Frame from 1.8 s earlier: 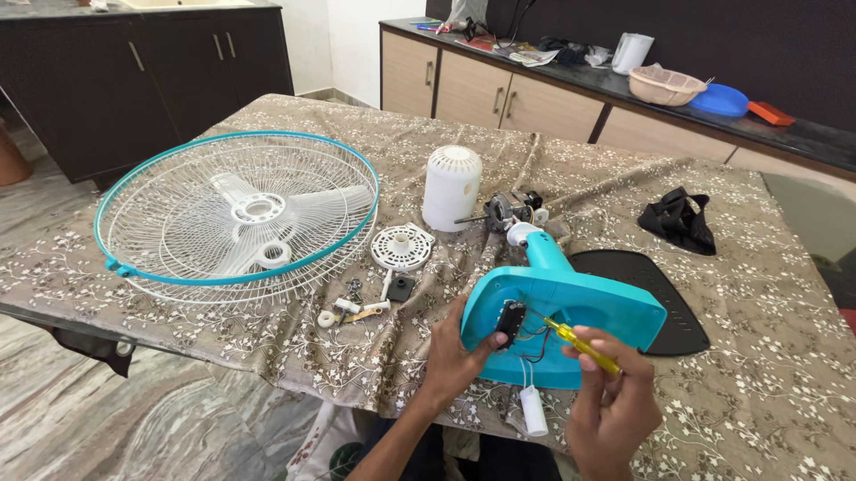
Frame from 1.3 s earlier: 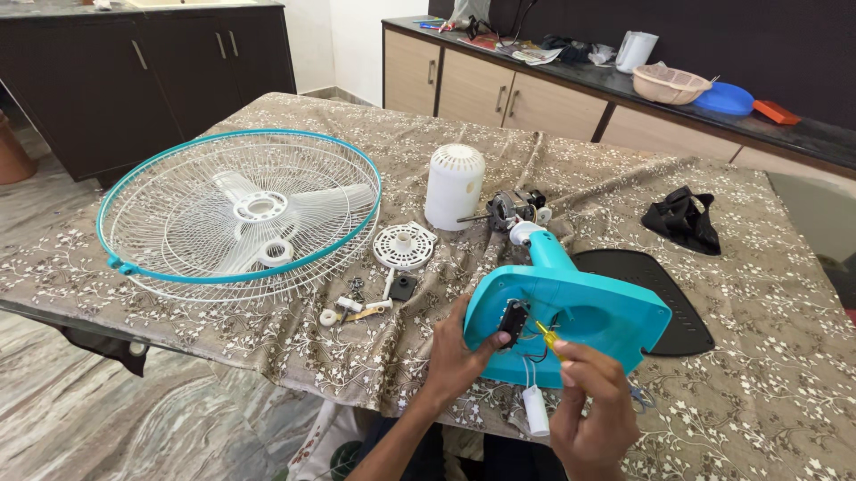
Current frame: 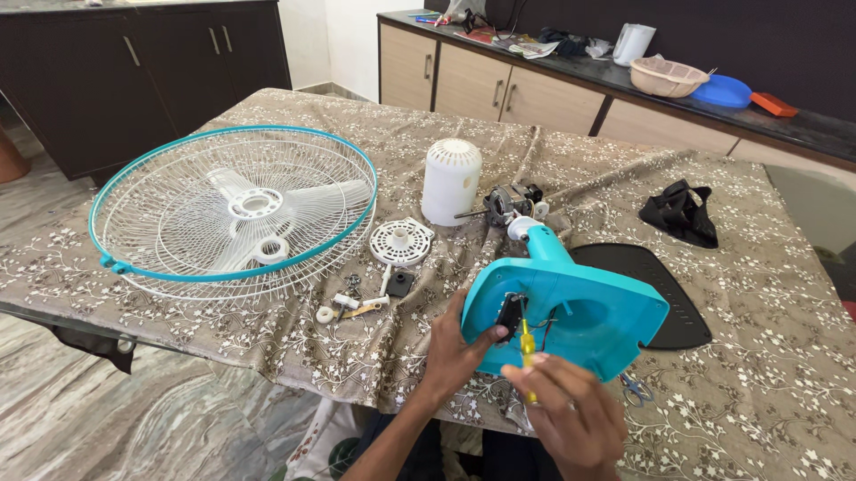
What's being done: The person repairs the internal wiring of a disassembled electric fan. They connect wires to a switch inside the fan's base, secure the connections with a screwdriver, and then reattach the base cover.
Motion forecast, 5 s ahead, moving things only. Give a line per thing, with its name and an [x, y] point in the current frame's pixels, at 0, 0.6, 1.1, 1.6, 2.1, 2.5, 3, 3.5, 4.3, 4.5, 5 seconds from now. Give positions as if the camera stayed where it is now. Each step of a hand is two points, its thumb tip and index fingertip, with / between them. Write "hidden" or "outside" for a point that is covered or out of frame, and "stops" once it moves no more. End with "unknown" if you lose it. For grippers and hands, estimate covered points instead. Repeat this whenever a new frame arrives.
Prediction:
teal fan base with motor: [564, 311] [567, 311] [577, 295] [572, 296] [567, 281] [569, 281] [575, 285] [579, 291] stops
yellow screwdriver: [527, 345] [536, 352] [552, 293] [539, 313] [561, 278] [539, 280] [535, 310] [546, 313] [557, 310] [546, 312] [542, 308]
left hand: [509, 329]/[485, 305] [512, 329]/[478, 285] [544, 288]/[530, 222] [516, 281]/[522, 235] [514, 264]/[529, 250] [513, 267]/[529, 241] [510, 291]/[497, 256] [518, 312]/[494, 269] stops
right hand: [519, 368]/[530, 365] [519, 373]/[539, 358] [553, 305]/[566, 300] [528, 322]/[552, 318] [561, 280]/[584, 275] [533, 288]/[534, 284] [526, 305]/[516, 305] [522, 308]/[551, 319] [528, 304]/[540, 296] [538, 312]/[533, 300] [517, 314]/[519, 301]

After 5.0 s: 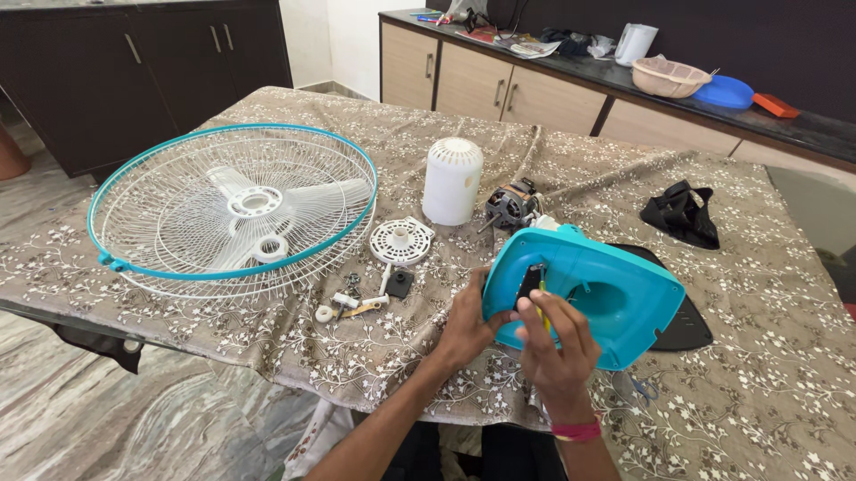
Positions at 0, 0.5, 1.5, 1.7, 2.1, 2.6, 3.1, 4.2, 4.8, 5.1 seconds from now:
yellow screwdriver: [543, 307] [538, 288] [542, 287] [544, 303] [553, 312] [565, 324] [547, 332] [540, 338] [561, 341] [561, 338]
left hand: [521, 313]/[498, 271] [515, 313]/[496, 271] [520, 313]/[496, 274] [518, 314]/[495, 275] [517, 316]/[498, 274] [511, 316]/[499, 271] [508, 304]/[500, 272] [515, 308]/[500, 273] [397, 260]/[399, 255] [336, 270]/[349, 264]
right hand: [518, 313]/[521, 300] [515, 314]/[522, 310] [526, 314]/[541, 300] [527, 319]/[532, 300] [550, 320]/[527, 295] [547, 312]/[564, 306] [523, 326]/[525, 303] [534, 332]/[520, 319] [536, 314]/[539, 310] [540, 312]/[542, 309]

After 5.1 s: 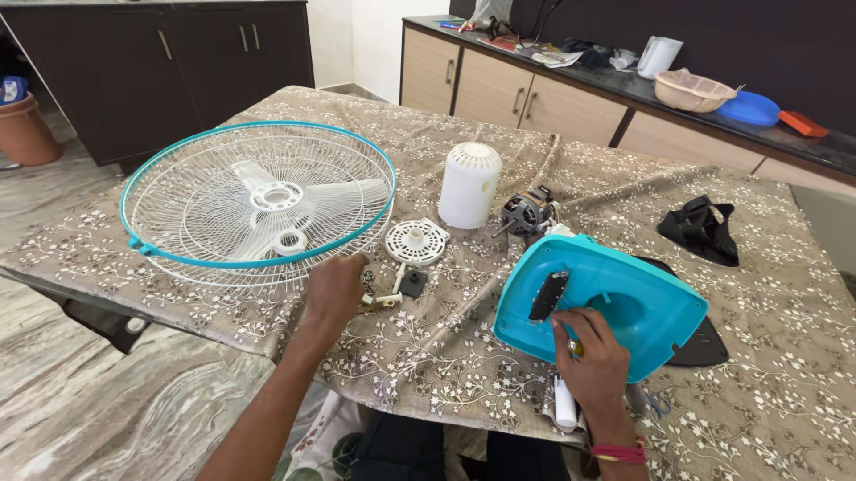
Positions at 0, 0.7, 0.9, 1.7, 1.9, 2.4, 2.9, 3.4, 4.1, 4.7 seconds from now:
yellow screwdriver: [575, 347] [578, 359] [573, 366] [574, 354] [570, 352] [549, 349] [543, 348] [549, 352] [570, 344] [559, 359]
left hand: [353, 269]/[366, 264] [448, 290]/[452, 290] [522, 327]/[522, 325] [521, 307]/[503, 278] [528, 318]/[516, 284] [522, 320]/[515, 291] [523, 326]/[515, 293] [534, 329]/[515, 287] [539, 335]/[515, 287] [522, 322]/[515, 292]
right hand: [555, 321]/[557, 317] [544, 333]/[551, 324] [535, 342]/[543, 330] [543, 335]/[547, 329] [540, 333]/[545, 327] [534, 332]/[542, 330] [530, 325]/[544, 335] [533, 327]/[546, 336] [536, 325]/[553, 326] [534, 337]/[541, 331]

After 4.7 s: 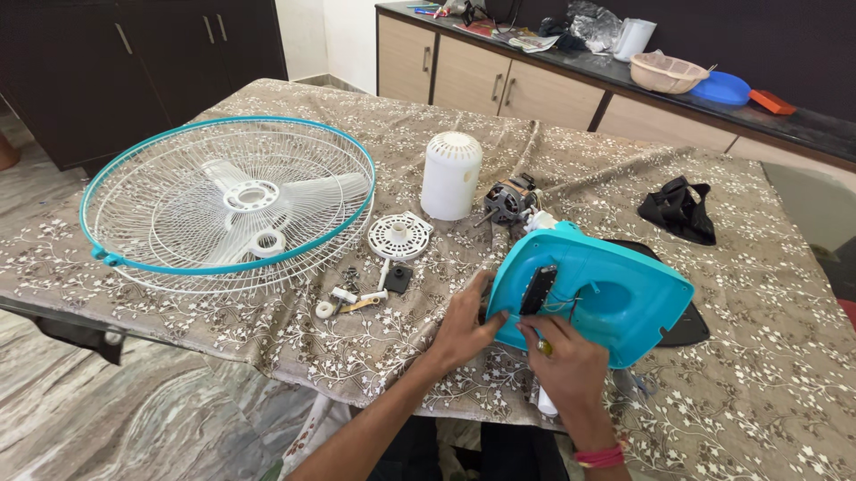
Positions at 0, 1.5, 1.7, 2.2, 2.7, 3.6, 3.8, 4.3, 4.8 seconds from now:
yellow screwdriver: [544, 346] [536, 344] [533, 342] [532, 344] [531, 341] [565, 370] [552, 372] [543, 373] [531, 372]
left hand: [506, 311]/[498, 281] [504, 323]/[499, 281] [502, 326]/[499, 281] [503, 326]/[500, 281] [503, 327]/[499, 282] [520, 320]/[500, 277] stops
right hand: [519, 325]/[525, 319] [515, 323]/[535, 335] [521, 319]/[532, 326] [520, 319]/[532, 327] [521, 320]/[531, 330] [558, 369]/[565, 354] [545, 369]/[556, 356] [533, 365]/[547, 359] [508, 367]/[529, 358]

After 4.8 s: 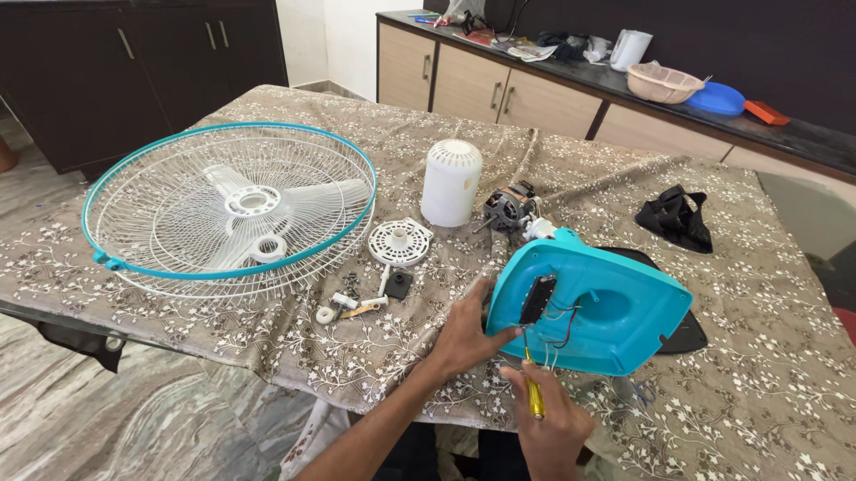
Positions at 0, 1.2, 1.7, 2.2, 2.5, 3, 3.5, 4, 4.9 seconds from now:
yellow screwdriver: [531, 378] [531, 359] [528, 361] [528, 372] [538, 372] [522, 370] [515, 364] [515, 358] [522, 355]
left hand: [522, 332]/[499, 284] [520, 330]/[497, 286] [519, 327]/[499, 285] [522, 341]/[500, 287] [525, 347]/[502, 271] [521, 355]/[535, 296] [516, 353]/[523, 332] [516, 344]/[524, 332] [518, 333]/[500, 283]
right hand: [508, 373]/[529, 364] [519, 384]/[526, 368] [522, 399]/[516, 375] [500, 385]/[534, 385] [522, 363]/[544, 381] [510, 375]/[526, 360] [496, 378]/[517, 373] [506, 379]/[511, 369] [529, 388]/[516, 372]

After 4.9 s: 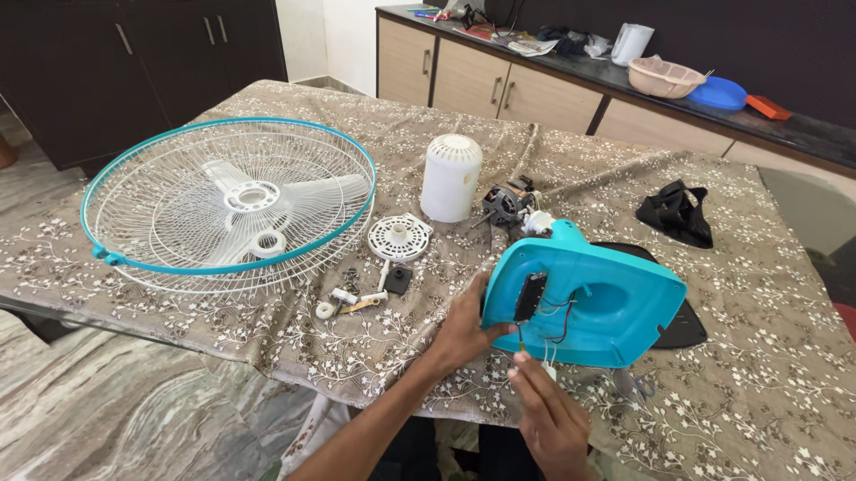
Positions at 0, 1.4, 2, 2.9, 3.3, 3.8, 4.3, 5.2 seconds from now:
yellow screwdriver: [522, 350] [571, 374] [564, 361] [565, 363] [566, 364] [591, 379] [596, 372] [628, 323]
white cylindrical capacitor: [550, 375] [550, 375] [550, 375] [550, 375] [550, 375] [542, 387] [578, 361] [621, 305]
left hand: [517, 328]/[499, 278] [355, 269]/[362, 265] [337, 272]/[345, 281] [492, 338]/[490, 334] [493, 347]/[487, 347] [498, 356]/[494, 345] [515, 361]/[510, 351] [585, 305]/[582, 298]
right hand: [528, 383]/[516, 366] [571, 369]/[577, 361] [561, 354]/[567, 350] [523, 366]/[523, 352] [556, 362]/[548, 353] [553, 375]/[566, 368] [575, 372]/[577, 345] [608, 310]/[602, 299]

